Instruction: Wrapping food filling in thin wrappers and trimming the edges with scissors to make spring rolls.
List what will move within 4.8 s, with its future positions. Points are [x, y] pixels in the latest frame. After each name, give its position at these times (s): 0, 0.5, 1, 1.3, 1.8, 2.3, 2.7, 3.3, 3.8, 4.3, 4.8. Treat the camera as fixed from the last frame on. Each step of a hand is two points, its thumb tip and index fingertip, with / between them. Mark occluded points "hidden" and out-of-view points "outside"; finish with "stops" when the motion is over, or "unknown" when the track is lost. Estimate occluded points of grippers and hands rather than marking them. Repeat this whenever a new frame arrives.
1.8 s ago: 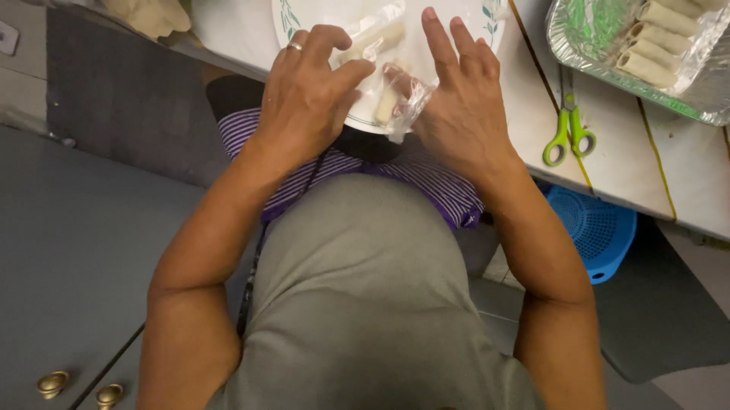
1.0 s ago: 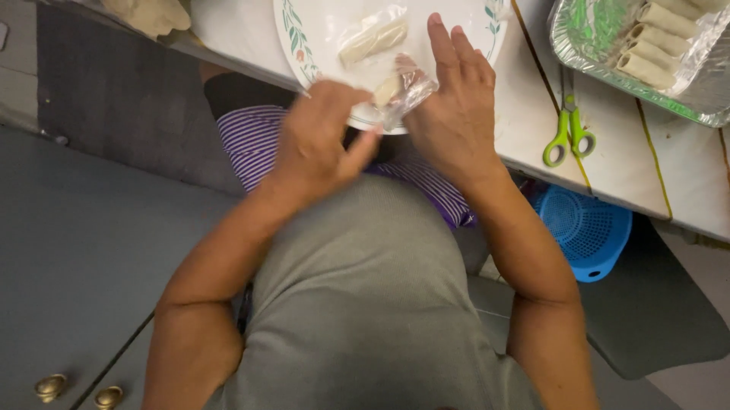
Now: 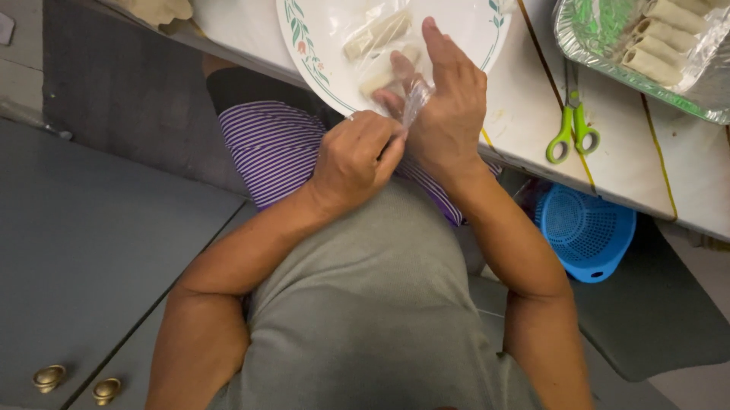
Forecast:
clear plastic bag: [394, 68] [398, 75] [403, 76] [403, 73] [402, 78] [401, 77] [402, 78] [399, 82] [398, 80] [397, 77] [407, 80]
spring roll: [378, 35] [387, 47] stops
left hand: [396, 129]/[394, 140] [395, 134]/[395, 146] [405, 137]/[403, 146] [407, 142]/[402, 152] [406, 144]/[404, 155] [409, 150]/[409, 157] [419, 157]/[411, 155] [393, 139]/[389, 145] [399, 137]/[399, 147] [399, 141]/[397, 153] [409, 146]/[404, 158]
right hand: [380, 92]/[406, 44] [403, 81]/[424, 56] [393, 102]/[416, 73] [402, 102]/[435, 64] [393, 96]/[438, 47] [385, 104]/[426, 46] [386, 107]/[423, 51] [383, 116]/[382, 86] [385, 103]/[420, 44] [381, 101]/[395, 57] [415, 102]/[439, 73]

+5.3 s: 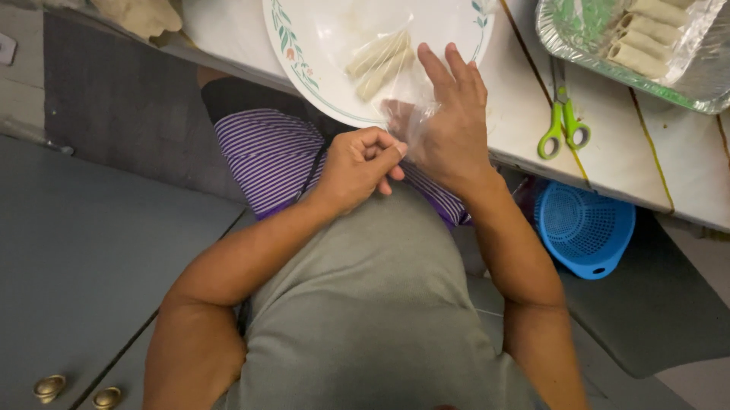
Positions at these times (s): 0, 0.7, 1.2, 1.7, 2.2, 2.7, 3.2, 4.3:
clear plastic bag: [395, 84] [389, 86] [395, 88] [396, 85] [403, 78] [409, 76] [408, 83] [382, 71]
spring roll: [375, 54] [371, 57] [374, 52] [375, 52] [376, 51] [386, 42] [371, 36] [371, 36]
spring roll: [384, 74] [379, 70] [382, 69] [382, 66] [383, 64] [390, 58] [377, 51] [377, 51]
left hand: [405, 148]/[402, 159] [399, 152]/[396, 164] [401, 149]/[395, 164] [407, 150]/[402, 163] [385, 120]/[381, 113] [379, 76]/[374, 32] [355, 31]/[355, 10] [342, 26]/[350, 3]
right hand: [390, 111]/[411, 72] [372, 112]/[405, 44] [391, 109]/[406, 76] [396, 111]/[415, 61] [446, 82]/[444, 60] [463, 97]/[449, 94] [468, 100]/[459, 98] [515, 116]/[517, 98]

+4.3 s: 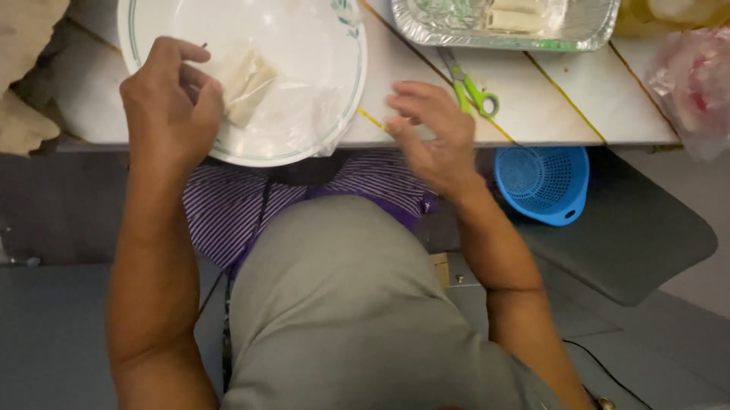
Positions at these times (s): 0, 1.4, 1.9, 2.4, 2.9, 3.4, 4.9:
spring roll: hidden hidden hidden hidden [308, 52] [201, 99] [226, 88]
left hand: [207, 85]/[204, 63] [234, 60]/[223, 46] [240, 56]/[229, 43] [215, 45]/[205, 29] [169, 87]/[157, 70] [210, 118]/[188, 92] [160, 91]/[172, 82]

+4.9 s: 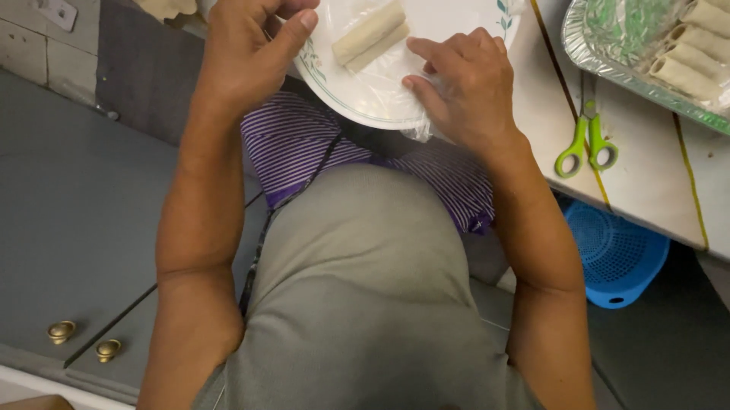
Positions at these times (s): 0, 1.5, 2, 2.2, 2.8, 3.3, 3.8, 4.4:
spring roll: [368, 33] [381, 30] [395, 90] [392, 93] [382, 88] [378, 89] [392, 104] [385, 105]
left hand: [309, 11]/[321, 7] [385, 45]/[381, 23] [397, 107]/[392, 81] [392, 112]/[389, 88] [379, 87]/[385, 85] [378, 89]/[379, 83] [389, 106]/[386, 84] [387, 108]/[381, 91]
right hand: [408, 78]/[413, 49] [423, 71]/[440, 45] [413, 107]/[444, 60] [409, 108]/[429, 75] [439, 120]/[434, 82] [413, 144]/[433, 112] [416, 134]/[435, 126] [417, 118]/[425, 115]

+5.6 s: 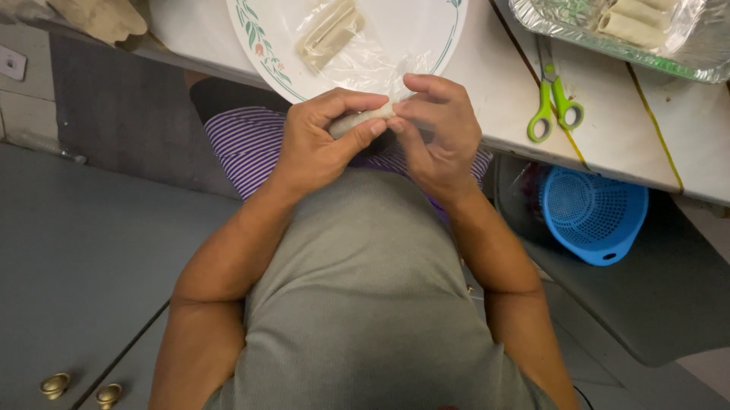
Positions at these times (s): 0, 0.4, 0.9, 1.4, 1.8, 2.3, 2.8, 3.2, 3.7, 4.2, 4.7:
left hand: [385, 123]/[384, 98] [383, 121]/[384, 94] [383, 119]/[385, 100] [387, 132]/[387, 108] [379, 121]/[383, 104] [386, 137]/[388, 106] [383, 131]/[387, 104] [386, 129]/[390, 106] [384, 124]/[391, 112] [382, 137]/[388, 117] [379, 133]/[387, 119]
right hand: [392, 114]/[395, 108] [396, 116]/[407, 101] [397, 116]/[399, 108] [399, 119]/[398, 114] [390, 135]/[408, 109] [388, 124]/[396, 115] [390, 129]/[405, 113] [386, 134]/[402, 119] [385, 127]/[396, 123] [383, 142]/[401, 126] [386, 134]/[396, 127]

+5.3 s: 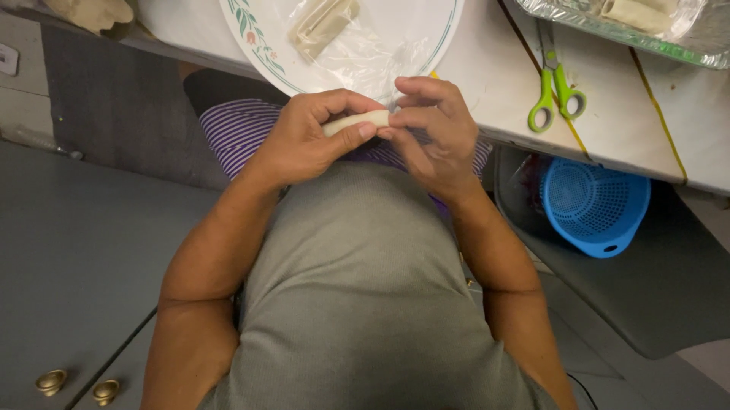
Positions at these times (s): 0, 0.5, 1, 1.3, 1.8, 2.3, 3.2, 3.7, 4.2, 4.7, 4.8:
spring roll: [356, 122] [354, 118] [352, 116] [352, 117] [350, 116] [350, 117] [375, 114] [379, 110] [387, 102] [406, 96] [412, 92]
green-handled scissors: [552, 76] [552, 76] [552, 76] [552, 76] [552, 76] [552, 76] [552, 76] [562, 96] [546, 112] [549, 115] [557, 118]
left hand: [375, 124]/[385, 113] [374, 120]/[381, 107] [374, 116]/[383, 108] [371, 118]/[379, 110] [372, 127]/[375, 99] [372, 132]/[374, 97] [392, 125]/[396, 99] [396, 124]/[408, 92] [408, 118]/[414, 79] [428, 106]/[434, 75] [433, 105]/[439, 70]
right hand: [375, 124]/[389, 122] [379, 123]/[390, 115] [376, 118]/[381, 114] [375, 120]/[385, 120] [376, 126]/[397, 95] [372, 127]/[391, 93] [553, 124]/[573, 110] [550, 132]/[574, 128] [537, 154]/[565, 129] [545, 154]/[565, 126] [548, 153]/[571, 129]

